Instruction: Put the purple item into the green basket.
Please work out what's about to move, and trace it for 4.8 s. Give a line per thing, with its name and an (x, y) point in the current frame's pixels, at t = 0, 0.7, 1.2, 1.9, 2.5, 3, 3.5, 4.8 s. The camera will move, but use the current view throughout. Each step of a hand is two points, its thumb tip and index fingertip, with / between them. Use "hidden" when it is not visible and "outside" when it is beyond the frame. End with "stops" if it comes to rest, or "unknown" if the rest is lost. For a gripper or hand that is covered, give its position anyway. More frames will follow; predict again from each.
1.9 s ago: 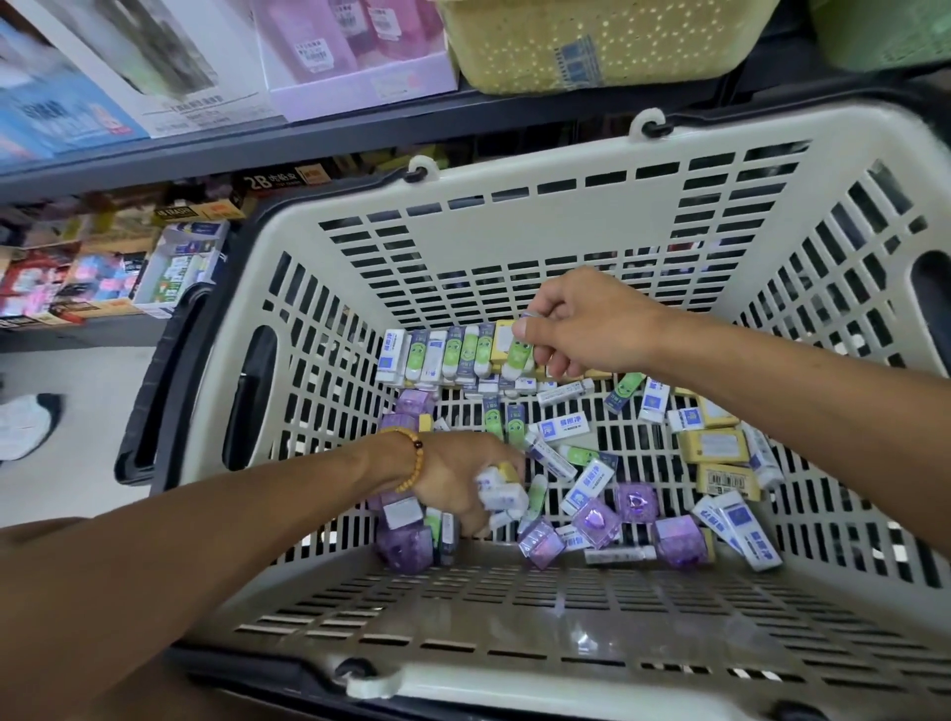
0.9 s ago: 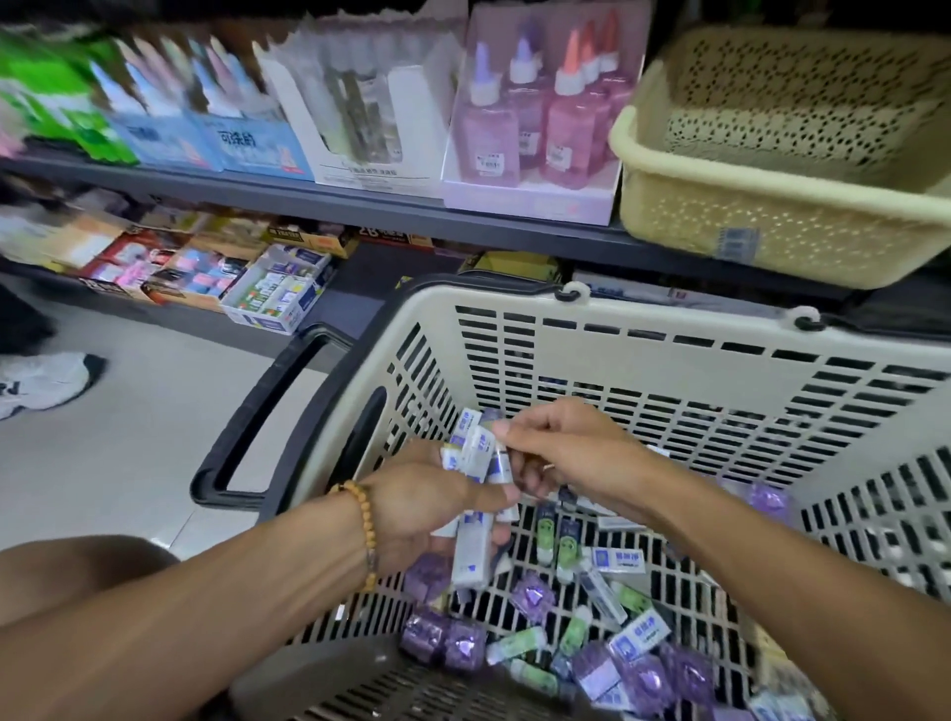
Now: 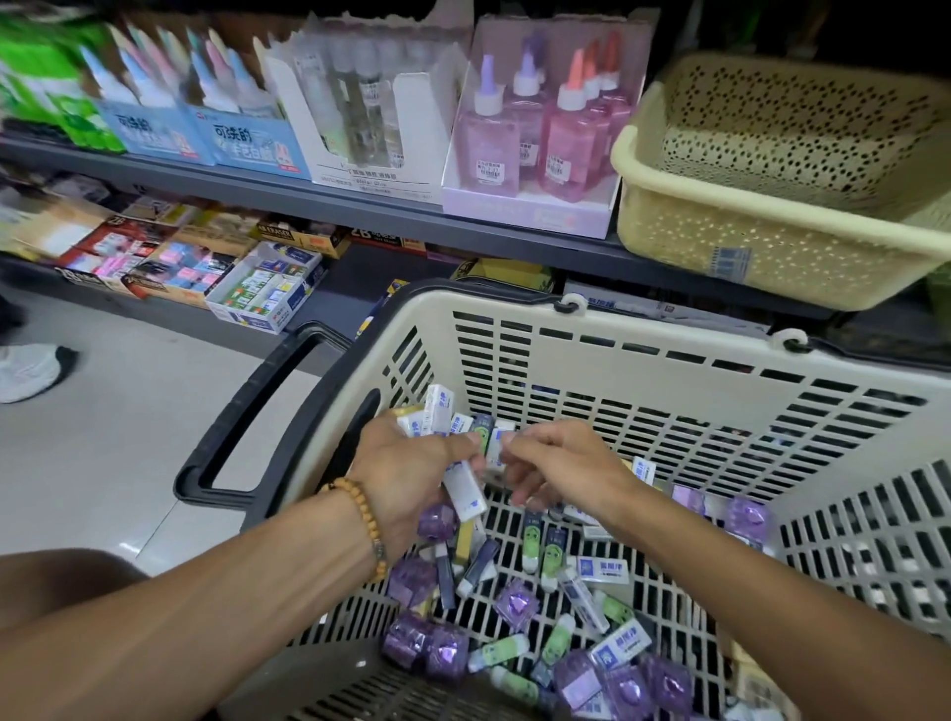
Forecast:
bunch of white erasers: (443, 443) (466, 464) (466, 453) hidden hidden hidden hidden hidden
white and blue eraser: hidden hidden (510, 452) (523, 468) hidden hidden hidden hidden
yellow eraser: hidden hidden hidden (494, 436) (529, 462) (695, 508) (696, 510) (605, 482)
bunch of mixed erasers: hidden hidden hidden hidden hidden hidden (602, 574) (524, 540)
left hand: (482, 438)/(453, 416) (501, 452)/(497, 451) (510, 464)/(511, 463) (514, 464)/(512, 457) (531, 482)/(530, 475) (531, 648)/(645, 597) (560, 656)/(651, 612) (560, 559)/(561, 500)
right hand: (497, 440)/(494, 464) (542, 454)/(533, 467) (521, 434)/(517, 444) (516, 450)/(514, 464) (552, 437)/(542, 459) (679, 485)/(689, 506) (669, 486)/(685, 501) (615, 463)/(621, 472)

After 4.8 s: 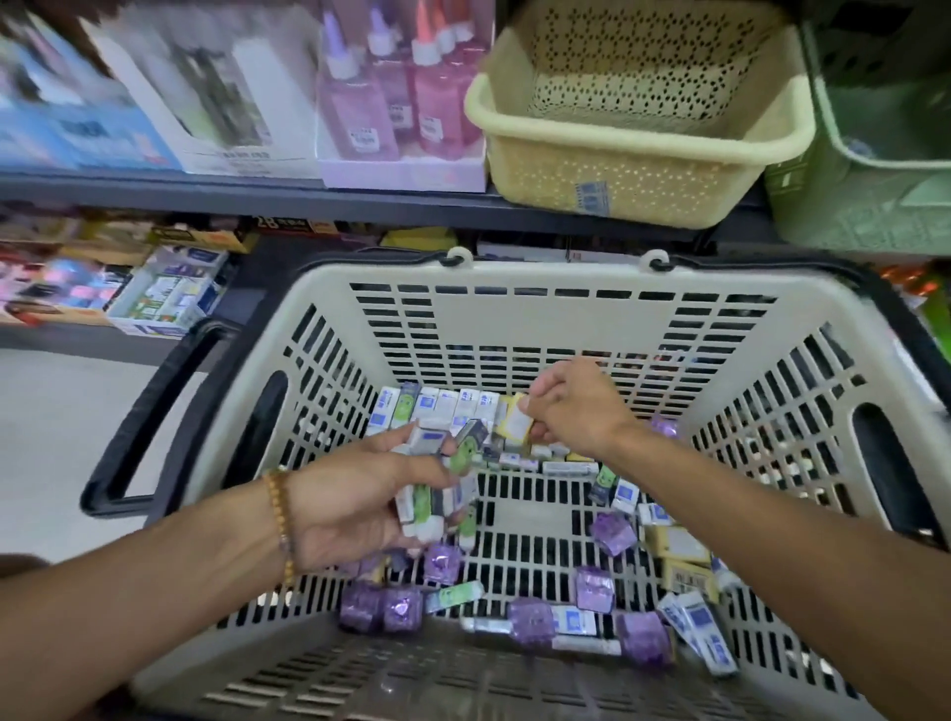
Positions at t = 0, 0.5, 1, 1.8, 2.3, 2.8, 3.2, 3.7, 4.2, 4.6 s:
bunch of mixed erasers: (431, 483) (436, 438) (448, 443) (467, 475) (463, 487) hidden hidden hidden hidden hidden
white and blue eraser: hidden (470, 445) (529, 425) (519, 422) hidden hidden hidden hidden hidden hidden
green and navy eraser: (465, 450) (466, 396) (483, 422) (553, 415) hidden hidden hidden hidden hidden hidden
white and blue eraser: hidden hidden hidden (476, 406) (483, 411) (420, 402) hidden hidden hidden hidden
green and navy eraser: hidden hidden hidden hidden hidden (397, 473) (379, 433) (393, 420) (403, 411) hidden
white and blue eraser: hidden hidden hidden hidden hidden (327, 443) (318, 406) (320, 401) (325, 407) (341, 410)
left hand: (458, 491)/(469, 443) (476, 440)/(472, 412) (487, 450)/(480, 431) (498, 430)/(490, 436) (504, 437)/(504, 448) (382, 474)/(392, 449) (361, 426)/(358, 418) (327, 379)/(351, 392) (326, 402)/(339, 397) (345, 412)/(346, 399)
right hand: (524, 402)/(528, 408) (481, 431)/(478, 454) (552, 410)/(542, 420) (571, 405)/(563, 404) (482, 411)/(500, 432) (432, 385)/(434, 409) (368, 382)/(381, 404) (416, 396)/(415, 407) (408, 398)/(431, 426) (391, 373)/(397, 407)

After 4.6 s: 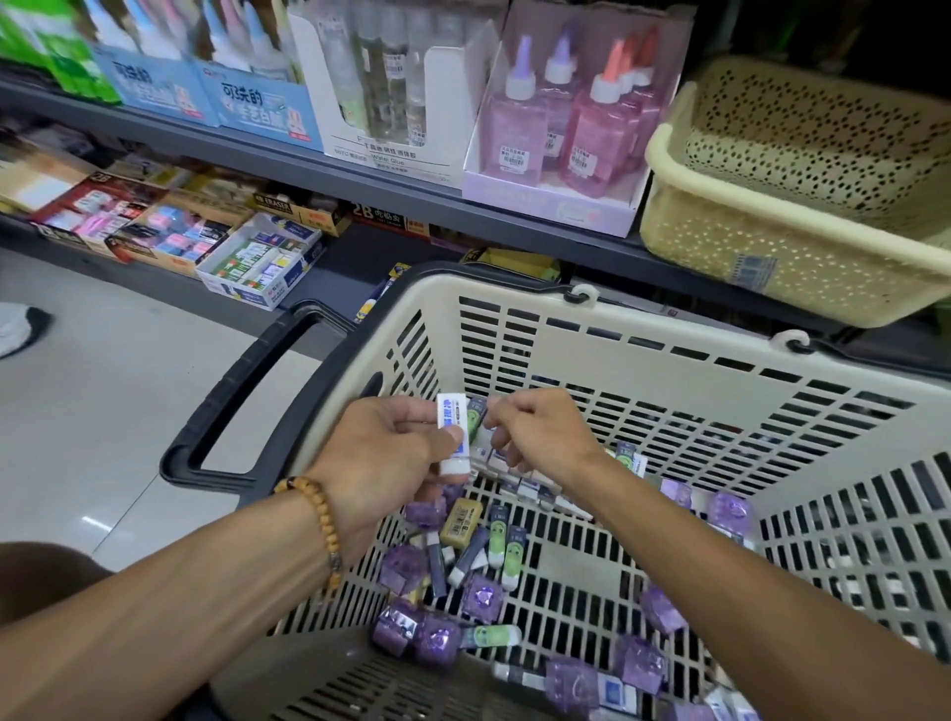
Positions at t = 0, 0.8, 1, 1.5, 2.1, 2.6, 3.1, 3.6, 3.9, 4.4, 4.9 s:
white and blue eraser: (453, 434) (629, 513) (641, 508) (649, 510) (646, 509) (639, 508) (636, 508) (628, 498) (560, 463) (507, 430) (507, 430)
bunch of green and navy erasers: hidden hidden hidden (535, 604) (555, 645) (537, 659) (524, 674) (551, 637) (512, 570) (493, 459) (465, 410)
white and blue eraser: hidden hidden hidden hidden hidden hidden hidden (483, 681) (480, 641) (501, 527) (495, 478)
purple sharpener: hidden hidden hidden hidden (617, 680) (617, 680) (617, 680) (590, 622) (598, 547) stops
left hand: (459, 437)/(459, 423) (525, 598)/(509, 516) (531, 590)/(527, 532) (528, 619)/(562, 575) (536, 689)/(575, 621) (489, 674)/(531, 668) (508, 678)/(539, 665) (560, 665)/(573, 645) (515, 611)/(529, 592) (512, 491)/(516, 464) (485, 423)/(499, 409)
right hand: (492, 401)/(488, 437) (619, 486)/(619, 498) (631, 479)/(634, 489) (637, 485)/(643, 498) (636, 484)/(644, 497) (629, 486)/(636, 497) (629, 483)/(633, 494) (629, 473)/(643, 472) (572, 447)/(575, 442) (514, 438)/(520, 464) (540, 436)/(531, 443)

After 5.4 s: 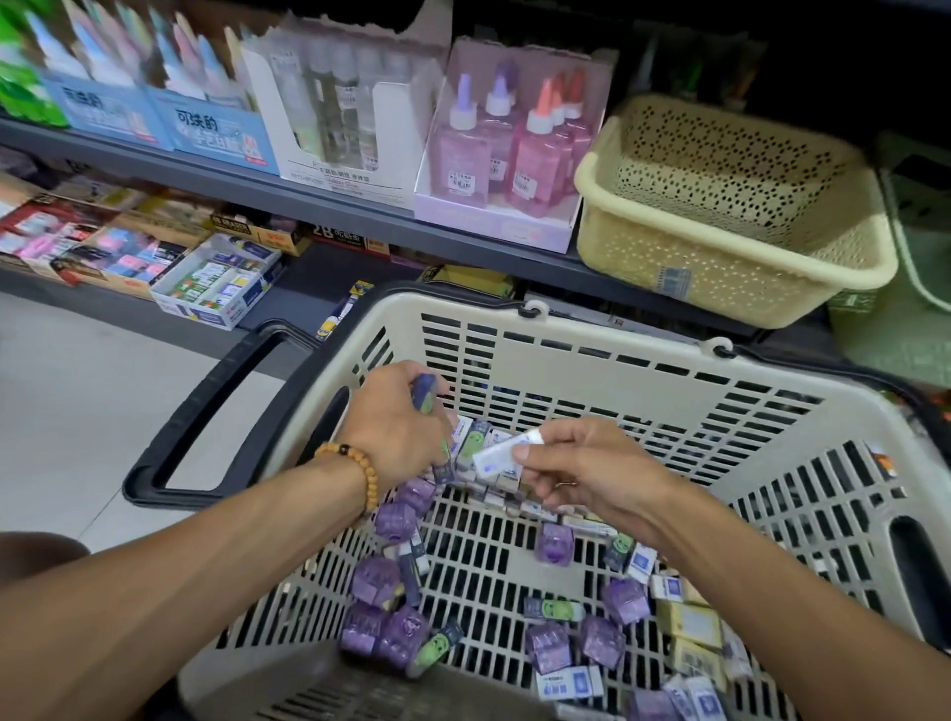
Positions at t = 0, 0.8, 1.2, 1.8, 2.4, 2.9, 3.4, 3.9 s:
bunch of green and navy erasers: (425, 392) (437, 386) (458, 405) hidden hidden hidden hidden hidden
green and navy eraser: hidden (491, 424) (525, 462) hidden hidden hidden hidden hidden
yellow eraser: hidden hidden (449, 457) (463, 470) (503, 471) (631, 458) (732, 431) (751, 435)
left hand: (445, 412)/(450, 393) (479, 395)/(473, 386) (488, 430)/(480, 413) (492, 458)/(493, 443) (507, 456)/(503, 451) (542, 497)/(562, 462) (685, 594)/(694, 527) (700, 696)/(736, 604)
right hand: (515, 461)/(511, 463) (495, 440)/(493, 450) (532, 462)/(527, 469) (531, 435)/(528, 446) (546, 444)/(536, 455) (633, 470)/(631, 485) (730, 436)/(736, 437) (752, 441)/(763, 438)

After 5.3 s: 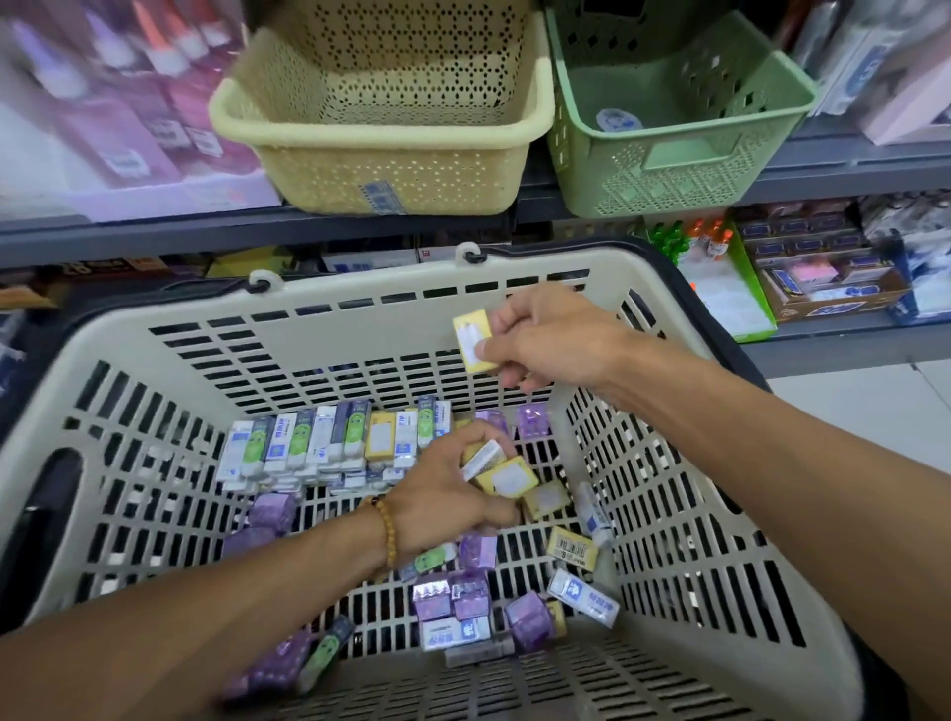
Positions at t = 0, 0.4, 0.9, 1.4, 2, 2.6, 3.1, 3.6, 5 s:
yellow eraser: (475, 340) (400, 423) (375, 430) (345, 438) (345, 438) (345, 438) hidden hidden hidden
white and blue eraser: (481, 459) (250, 480) (266, 433) (267, 434) (298, 457) (312, 452) (278, 434) hidden hidden
yellow eraser: hidden hidden (308, 440) (308, 450) (426, 415) (419, 413) hidden hidden hidden
yellow eraser: hidden hidden hidden hidden (277, 431) (283, 438) (204, 507) (195, 484) (335, 484)
yellow eraser: (508, 480) (332, 493) (369, 562) stops
left hand: (513, 516)/(516, 466) (305, 546)/(301, 476) (321, 469)/(320, 421) (314, 460)/(300, 440) (326, 455)/(331, 449) (319, 460)/(310, 447) (209, 523)/(224, 505) (198, 498)/(211, 496) (270, 628)/(295, 601)
right hand: (476, 346)/(488, 352) (405, 417)/(416, 435) (312, 430)/(313, 442) (403, 417)/(400, 408) (427, 403)/(431, 419) (436, 387)/(449, 410) (283, 425)/(287, 443) (174, 469)/(187, 489) (325, 462)/(355, 476)

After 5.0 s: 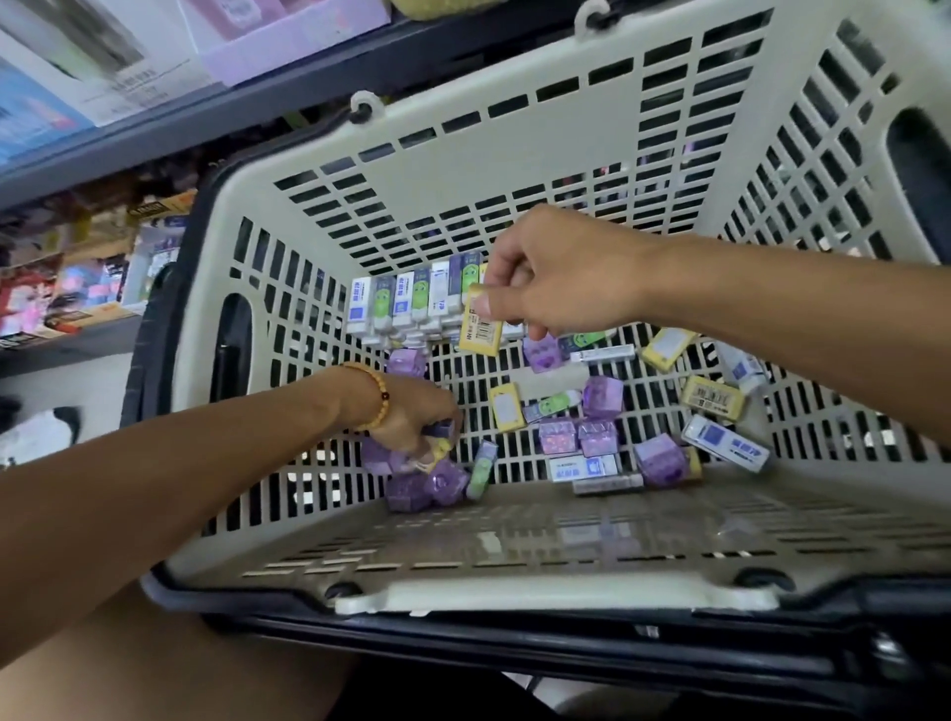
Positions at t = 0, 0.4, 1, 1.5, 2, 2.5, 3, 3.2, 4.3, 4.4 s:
yellow eraser: (480, 323) (479, 316) (490, 293) (420, 294) (405, 291) (390, 287) hidden hidden hidden hidden
green and navy eraser: (481, 470) (488, 435) (498, 382) (362, 348) (307, 271) (289, 270) (345, 265) (359, 260) (468, 280) (464, 279)
bunch of yellow and navy erasers: (432, 446) (503, 437) (492, 416) (376, 385) (347, 332) (338, 323) (382, 320) (394, 326) (382, 315) (387, 314)
left hand: (432, 456)/(450, 439) (522, 461)/(509, 411) (528, 430)/(511, 391) (412, 370)/(407, 377) (351, 259)/(381, 290) (320, 267)/(336, 279) (362, 265)/(375, 265) (372, 258)/(374, 263) (384, 301)/(386, 277) (385, 301)/(394, 274)
right hand: (471, 295)/(499, 313) (467, 292)/(492, 308) (483, 272)/(501, 289) (420, 275)/(443, 296) (361, 315)/(358, 291) (414, 301)/(423, 298) (399, 241)/(397, 259) (377, 280)/(389, 299) (471, 275)/(475, 286) (475, 268)/(468, 275)

